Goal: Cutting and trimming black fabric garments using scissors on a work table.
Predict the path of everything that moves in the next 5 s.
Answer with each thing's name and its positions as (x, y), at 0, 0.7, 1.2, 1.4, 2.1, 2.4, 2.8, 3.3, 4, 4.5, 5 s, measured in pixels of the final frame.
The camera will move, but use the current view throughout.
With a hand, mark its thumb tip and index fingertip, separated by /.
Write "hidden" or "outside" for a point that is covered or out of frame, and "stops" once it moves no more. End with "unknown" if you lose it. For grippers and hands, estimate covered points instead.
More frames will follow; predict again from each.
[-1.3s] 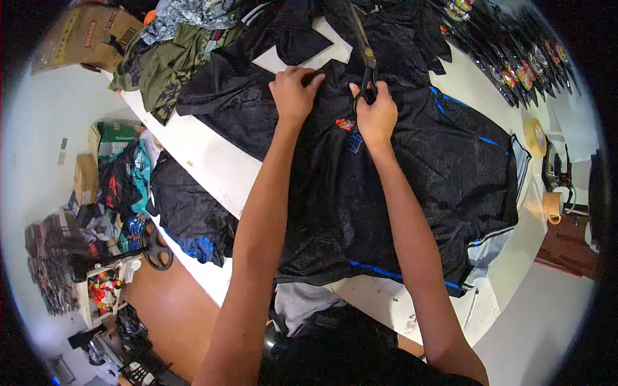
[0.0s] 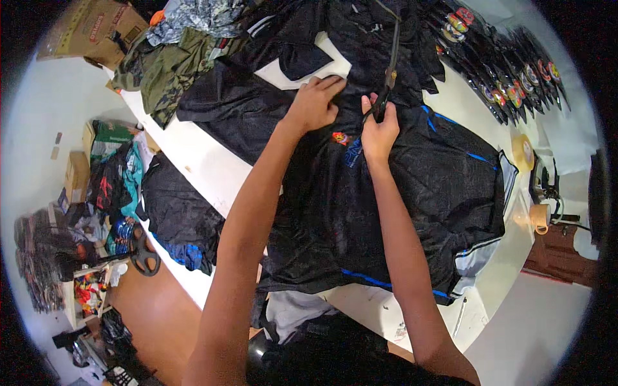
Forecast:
large black-handled scissors: (390, 77) (415, 142) (453, 287) (437, 309) (464, 329) stops
black garment with blue stripes: (401, 193) (414, 209) (414, 209) (414, 209) (414, 209) (414, 209) (414, 209) (414, 209) (414, 209) (414, 209) (429, 218)
thin clear plastic strip: hidden hidden hidden (411, 327) (411, 327) (411, 327) hidden hidden (396, 328) (420, 354) (414, 356)
left hand: (338, 106)/(345, 87) (367, 153)/(362, 130) (360, 153)/(358, 123) (359, 146)/(356, 117) (357, 146)/(353, 117) unknown
right hand: (365, 98)/(375, 103) (412, 140)/(408, 141) (434, 317)/(438, 314) (433, 336)/(438, 332) (452, 348)/(460, 345) (453, 347)/(465, 337) (392, 332)/(430, 312) (317, 303)/(320, 268) (405, 352)/(406, 338) (436, 365)/(440, 357) (379, 348)/(385, 349)

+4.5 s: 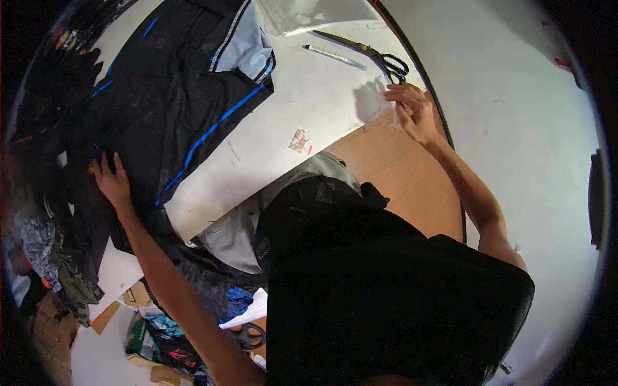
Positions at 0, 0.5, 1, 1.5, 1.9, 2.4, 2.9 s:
thin clear plastic strip: (394, 116) (398, 123) (401, 129) (404, 134) (419, 128) (446, 116) (422, 99)
left hand: (116, 152)/(102, 150) (215, 93)/(204, 78) (239, 100)/(232, 86) (254, 103)/(247, 89) (248, 106)/(241, 92) (248, 110)/(240, 97) (216, 151)/(197, 129)
right hand: (400, 105)/(389, 97) (367, 160)/(375, 151) (397, 115)/(383, 121) (403, 118)/(408, 104) (416, 72)/(421, 57) (408, 47)/(401, 36) (288, 80)/(276, 74)

